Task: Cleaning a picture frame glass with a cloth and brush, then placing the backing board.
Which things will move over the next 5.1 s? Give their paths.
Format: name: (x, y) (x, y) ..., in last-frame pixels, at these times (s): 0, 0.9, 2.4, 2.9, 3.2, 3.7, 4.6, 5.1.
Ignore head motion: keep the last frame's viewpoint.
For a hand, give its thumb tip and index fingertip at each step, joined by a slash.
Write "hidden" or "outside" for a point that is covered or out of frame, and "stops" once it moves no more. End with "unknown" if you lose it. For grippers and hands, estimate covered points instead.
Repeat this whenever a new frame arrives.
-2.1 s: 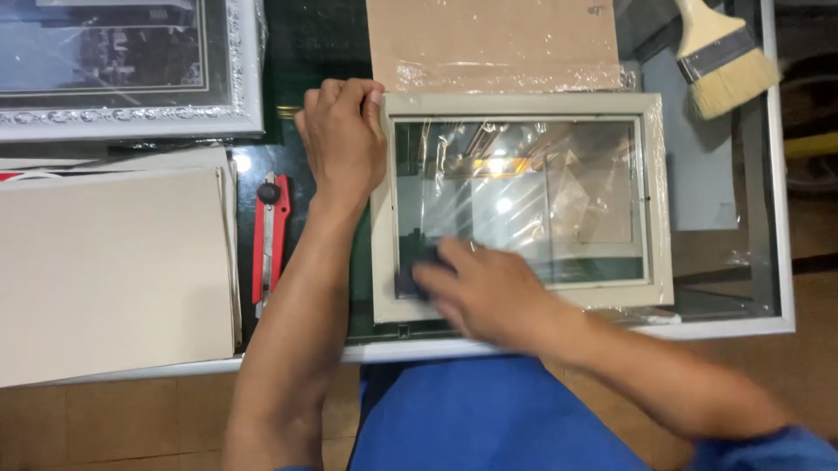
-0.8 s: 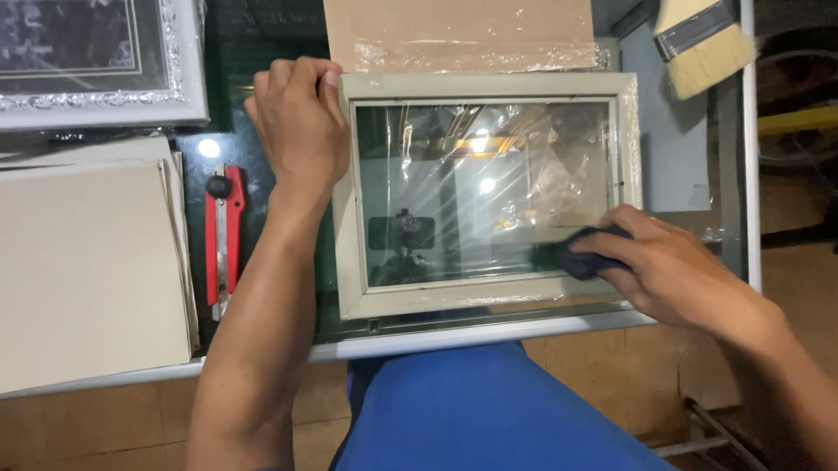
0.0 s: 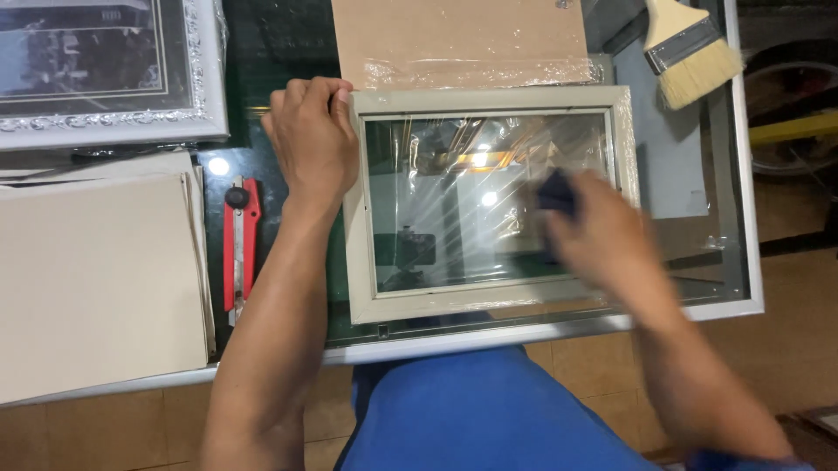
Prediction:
dark blue cloth: (557, 199) (370, 166) (408, 136) (606, 159) (609, 188) (605, 141) (455, 197) (595, 215)
right hand: (556, 223)/(562, 190) (379, 195)/(394, 163) (415, 138)/(421, 111) (608, 156)/(619, 137) (613, 191)/(634, 178) (613, 134)/(632, 118) (457, 224)/(459, 197) (589, 225)/(609, 204)

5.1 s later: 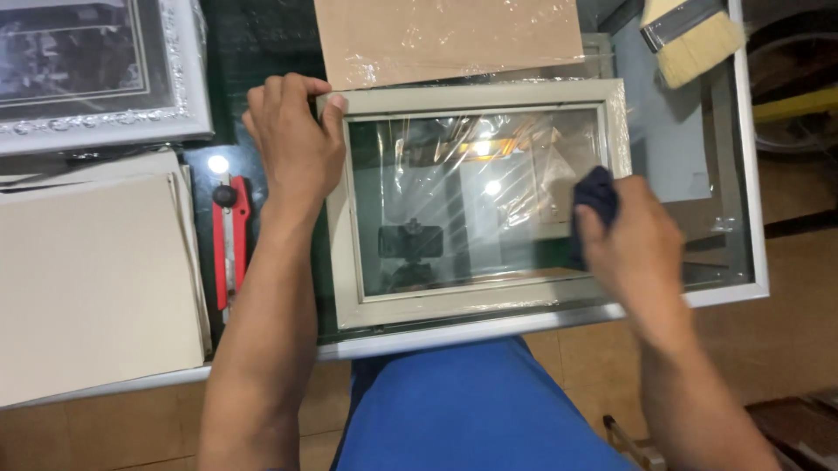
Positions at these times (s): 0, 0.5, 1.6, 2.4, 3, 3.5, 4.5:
dark blue cloth: (593, 207) (563, 222) (388, 205) (383, 172) (346, 127) (368, 207) (583, 194)
left hand: (334, 100)/(324, 89) (331, 99)/(322, 91) (333, 101)/(325, 93) (330, 105)/(321, 97) (314, 98)/(315, 95) (313, 99)/(316, 93) (324, 96)/(315, 95)
right hand: (587, 217)/(608, 194) (560, 236)/(575, 197) (391, 238)/(402, 208) (389, 201)/(392, 161) (357, 143)/(355, 118) (384, 213)/(370, 190) (581, 204)/(595, 176)

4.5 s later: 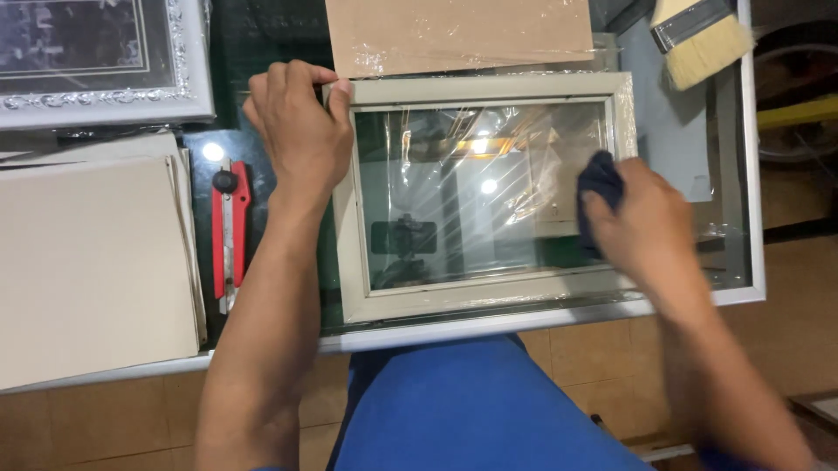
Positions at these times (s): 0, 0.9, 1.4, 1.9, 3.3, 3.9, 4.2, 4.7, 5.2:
dark blue cloth: (597, 194) (367, 218) (560, 209) (592, 210) (568, 176) (356, 114) (380, 280) (414, 146) (597, 177)
right hand: (595, 204)/(610, 176) (384, 253)/(380, 200) (558, 233)/(573, 184) (594, 235)/(613, 189) (567, 162)/(576, 139) (370, 121)/(351, 106) (397, 299)/(373, 281) (435, 134)/(417, 109) (593, 160)/(596, 134)

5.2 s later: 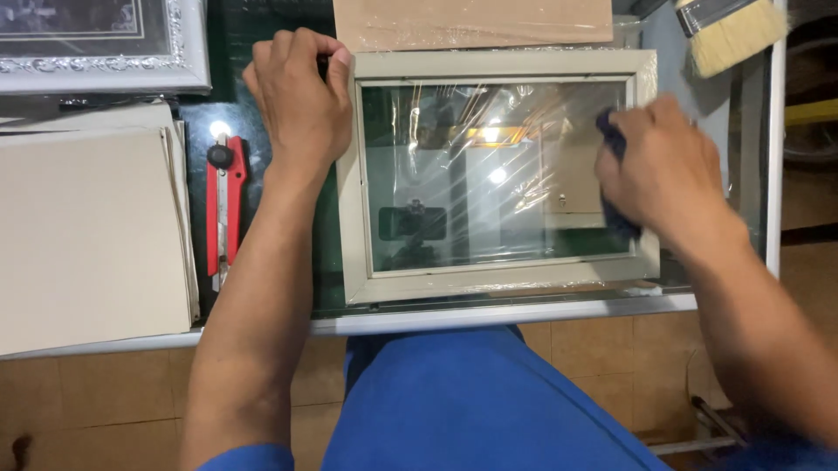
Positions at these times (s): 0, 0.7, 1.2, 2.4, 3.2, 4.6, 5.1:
dark blue cloth: (613, 164) (579, 177) (386, 153) (621, 152) (403, 164) (612, 234) (455, 252)
right hand: (610, 146)/(614, 118) (586, 174)/(593, 132) (388, 184)/(370, 145) (632, 107)/(632, 87) (410, 198)/(400, 158) (636, 249)/(610, 238) (511, 264)/(457, 258)

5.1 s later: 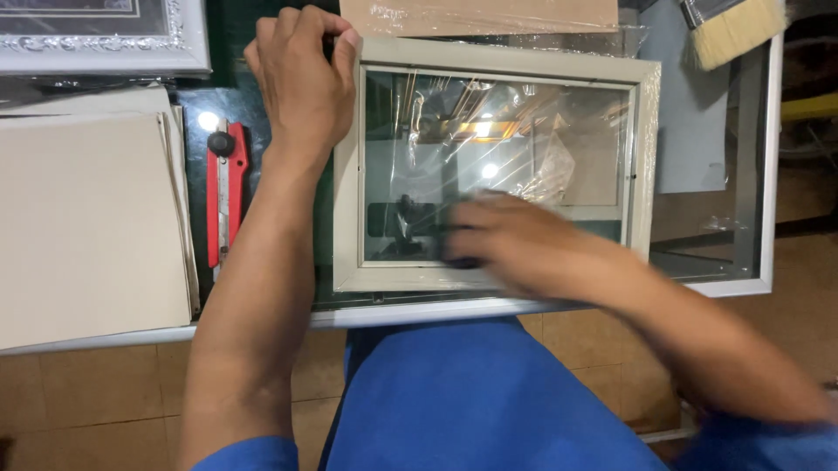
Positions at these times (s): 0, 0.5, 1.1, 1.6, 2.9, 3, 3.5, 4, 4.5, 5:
dark blue cloth: (454, 243) (411, 227) (503, 160) (612, 156) (384, 241) (392, 206) (538, 141) (612, 169) (561, 117) (408, 104)
right hand: (511, 257)/(456, 249) (444, 249)/(417, 251) (501, 175)/(508, 147) (617, 143)/(633, 115) (403, 262)/(381, 242) (405, 235)/(385, 217) (530, 115)/(518, 92) (611, 156)/(620, 129) (555, 139)/(566, 101) (411, 144)/(409, 96)

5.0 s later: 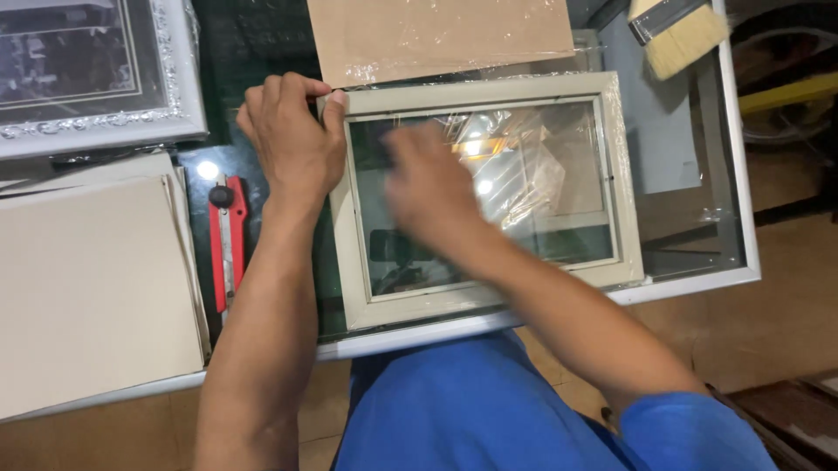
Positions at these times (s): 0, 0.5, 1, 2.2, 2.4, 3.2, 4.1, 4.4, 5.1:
dark blue cloth: (389, 147) (371, 169) (523, 159) (566, 135) (366, 143) (346, 131) (528, 127) (602, 165) (400, 263)
left hand: (336, 96)/(324, 95) (330, 93)/(317, 93) (329, 94)/(316, 94) (325, 93)/(314, 91) stops
right hand: (397, 181)/(389, 140) (385, 200)/(377, 168) (507, 169)/(514, 157) (559, 147)/(571, 117) (370, 176)/(371, 159) (356, 149)/(344, 124) (531, 141)/(513, 112) (596, 137)/(589, 112) (430, 279)/(406, 279)

